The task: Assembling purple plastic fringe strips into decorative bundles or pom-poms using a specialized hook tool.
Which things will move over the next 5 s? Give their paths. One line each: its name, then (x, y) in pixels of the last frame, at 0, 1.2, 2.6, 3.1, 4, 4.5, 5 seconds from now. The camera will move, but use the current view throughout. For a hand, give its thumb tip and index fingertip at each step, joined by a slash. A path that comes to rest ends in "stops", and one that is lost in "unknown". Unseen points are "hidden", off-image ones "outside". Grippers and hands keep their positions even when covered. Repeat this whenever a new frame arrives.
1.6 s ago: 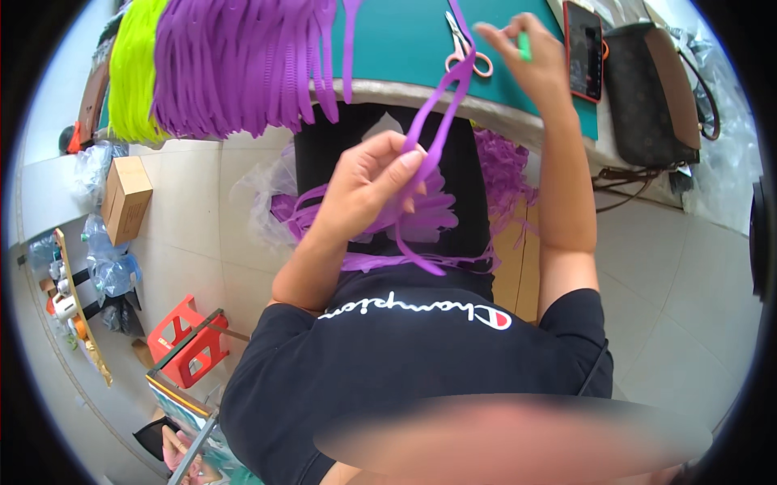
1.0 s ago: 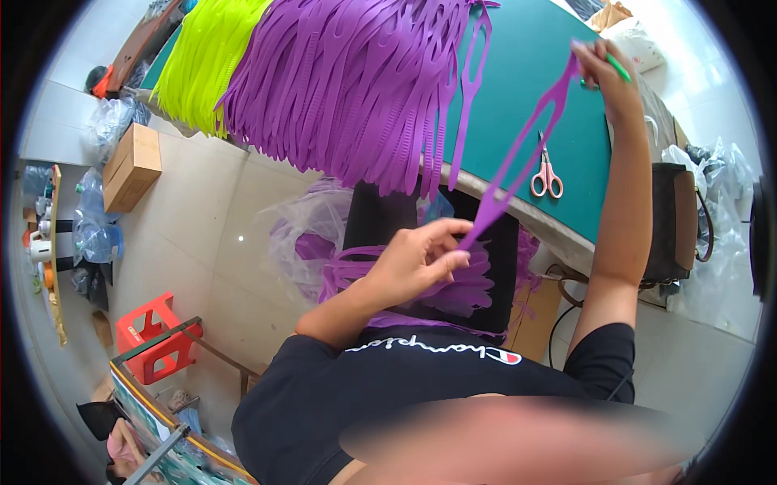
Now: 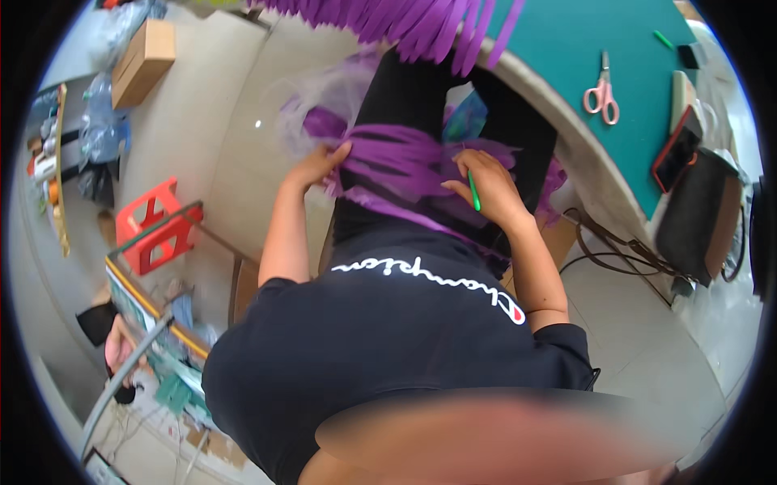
green-handled hook tool: (474, 190) (542, 196) (620, 268) (635, 207) (576, 202) (574, 204) (664, 271)
sheet of purple silicone straps: (401, 164) (409, 162) (489, 202) (479, 181) (489, 161) (490, 159) (493, 198)
left hand: (351, 148)/(340, 156) (303, 141)/(308, 146) (425, 194)/(444, 164) (452, 163)/(460, 155) (512, 165)/(511, 143) (514, 160)/(514, 144) (485, 218)/(487, 207)
right hand: (457, 180)/(474, 175) (521, 166)/(536, 178) (608, 227)/(618, 248) (636, 170)/(646, 189) (551, 181)/(542, 179) (544, 180)/(539, 176) (670, 228)/(668, 215)

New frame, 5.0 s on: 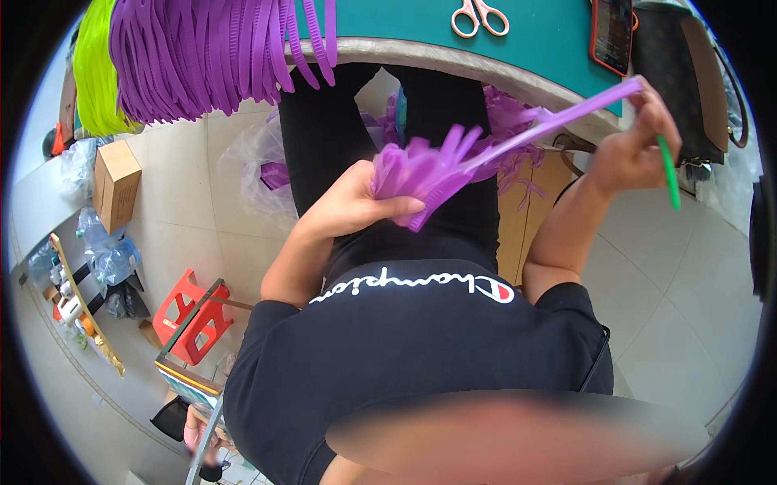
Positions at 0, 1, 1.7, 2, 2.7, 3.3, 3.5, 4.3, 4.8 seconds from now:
green-handled hook tool: (668, 167) (477, 213) (474, 190) (511, 164) (567, 237) (561, 175) (490, 161) (479, 154) (494, 164)
sheet of purple silicone straps: (425, 176) (396, 139) (400, 135) (417, 147) (401, 160) (404, 169) (408, 162) (381, 158) (378, 161)
left hand: (419, 204)/(422, 189) (411, 123)/(410, 120) (414, 124)/(409, 119) (412, 128)/(406, 119) (365, 123)/(359, 112) (362, 147)/(397, 151) (421, 166)/(411, 144) (370, 146)/(385, 145) (352, 155)/(368, 150)
right hand: (650, 109)/(641, 93) (436, 165)/(437, 152) (445, 158)/(449, 147) (463, 135)/(466, 135) (504, 256)/(540, 237) (501, 128)/(531, 140) (406, 131)/(447, 130) (433, 143)/(448, 140) (461, 130)/(477, 136)

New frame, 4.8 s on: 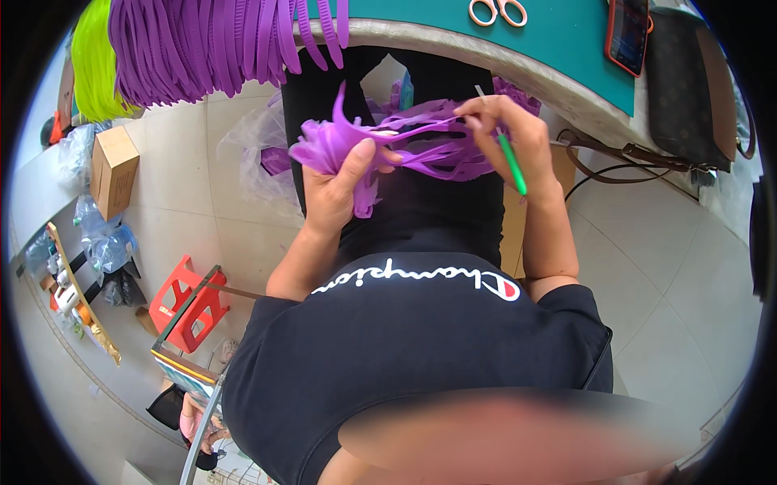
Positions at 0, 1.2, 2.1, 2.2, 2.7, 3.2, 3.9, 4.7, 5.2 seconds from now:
green-handled hook tool: (509, 158) (450, 141) (684, 233) (686, 246) (546, 163) (503, 153) (523, 165) (623, 250) (481, 204)
sheet of purple silicone straps: (388, 148) (354, 170) (376, 151) (376, 151) (372, 155) (362, 157) (377, 128) (512, 175) (407, 168)
left hand: (362, 141)/(379, 136) (299, 170)/(303, 140) (270, 145)/(273, 130) (266, 141)/(270, 126) (277, 153)/(276, 116) (258, 148)/(260, 124) (413, 152)/(435, 115) outside (374, 135)/(407, 109)
right hand: (475, 120)/(492, 128) (433, 130)/(433, 126) (692, 187)/(690, 201) (710, 208)/(706, 220) (533, 133)/(544, 138) (460, 138)/(485, 134) (495, 138)/(517, 144) (588, 283)/(593, 233) (439, 200)/(493, 178)

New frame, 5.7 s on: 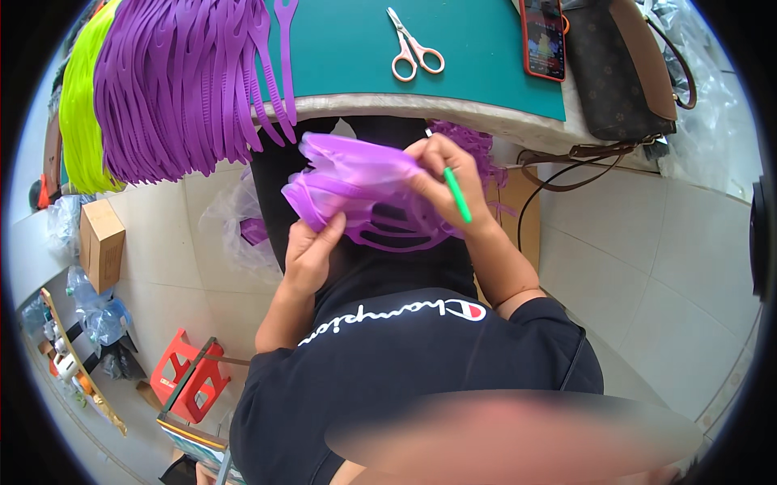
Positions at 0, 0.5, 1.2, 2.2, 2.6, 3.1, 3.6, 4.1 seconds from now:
green-handled hook tool: (455, 192) (428, 205) (447, 189) (451, 191) (452, 186) (470, 156) (462, 166) (472, 155)
left hand: (335, 219)/(349, 192) (347, 193)/(354, 173) (362, 170)/(365, 161) (375, 170)/(376, 162) (368, 164)/(371, 155) (367, 160)/(366, 146) (370, 163)/(368, 149) (375, 161)/(372, 152)
right hand: (402, 176)/(435, 172) (377, 189)/(416, 183) (394, 163)/(428, 169) (394, 168)/(433, 170) (401, 158)/(435, 165) (423, 157)/(426, 147) (415, 165)/(418, 155) (428, 155)/(425, 149)

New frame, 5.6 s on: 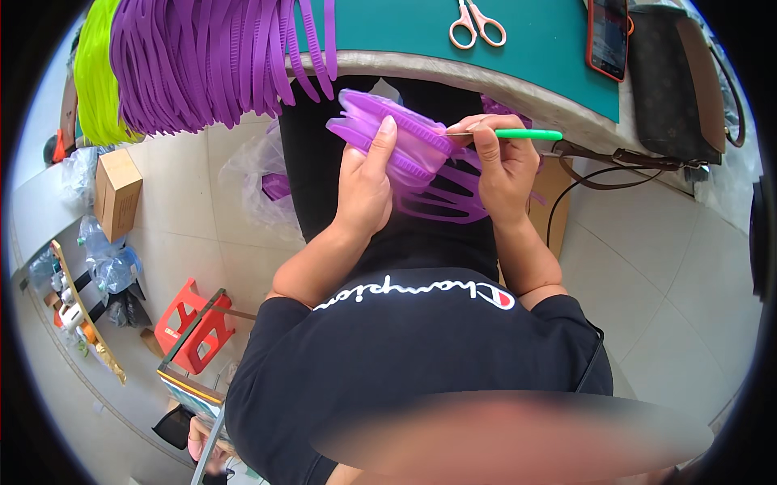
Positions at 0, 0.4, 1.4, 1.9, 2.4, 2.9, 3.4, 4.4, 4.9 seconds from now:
green-handled hook tool: (522, 133) (514, 141) (564, 115) (504, 207) (483, 203) (496, 168) (604, 193) (659, 190) (499, 129)
sheet of purple silicone straps: (410, 152) (410, 146) (450, 190) (394, 152) (392, 151) (422, 158) (421, 174) (339, 191) (339, 191)
purple forked silicone strap: hidden hidden hidden hidden hidden hidden (514, 215) (540, 159) (444, 147)
left hand: (394, 122)/(409, 117) (431, 144)/(415, 115) (444, 223)/(443, 212) (420, 132)/(422, 134) (422, 134)/(423, 137) (430, 155)/(425, 144) (389, 137)/(388, 115) (283, 183)/(270, 177) (470, 169)/(471, 144)
right hand: (483, 131)/(475, 126) (466, 134)/(465, 129) (526, 109)/(518, 107) (455, 176)/(464, 162) (448, 166)/(455, 158) (444, 157)/(471, 153) (565, 197)/(578, 195) (655, 141)/(650, 155) (437, 77)/(448, 60)

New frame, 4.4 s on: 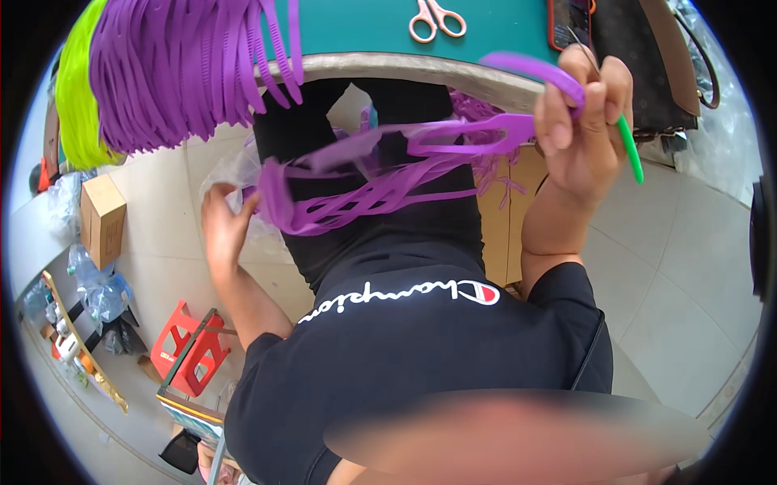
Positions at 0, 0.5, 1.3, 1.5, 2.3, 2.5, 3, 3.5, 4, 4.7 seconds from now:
green-handled hook tool: (628, 143) (435, 92) (499, 134) (484, 165) (644, 169) (638, 149) (420, 157) (486, 169) (668, 208) hidden
sheet of purple silicone straps: (340, 204) (340, 204) (340, 204) (340, 204) (340, 204) (340, 204) (340, 204) (367, 190) (366, 191) (360, 212)
purple forked silicone strap: (498, 131) (401, 135) (401, 129) (398, 131) (333, 183) (325, 172) (332, 193) (409, 135) (568, 116) outside
left hand: (256, 194)/(244, 189) (437, 160)/(436, 136) (411, 140)/(412, 114) (415, 147)/(407, 115) (268, 211)/(263, 191) (268, 194)/(261, 178) (320, 201)/(315, 184) (372, 188)/(372, 183) (386, 206)/(385, 187) (313, 133)/(336, 118)
right hand: (614, 93)/(613, 111) (367, 52)/(377, 36) (453, 132)/(443, 133) (436, 138)/(438, 133) (637, 132)/(632, 131) (621, 130)/(613, 128) (375, 180)/(395, 155) (422, 138)/(457, 142) (651, 172)/(654, 177) unknown

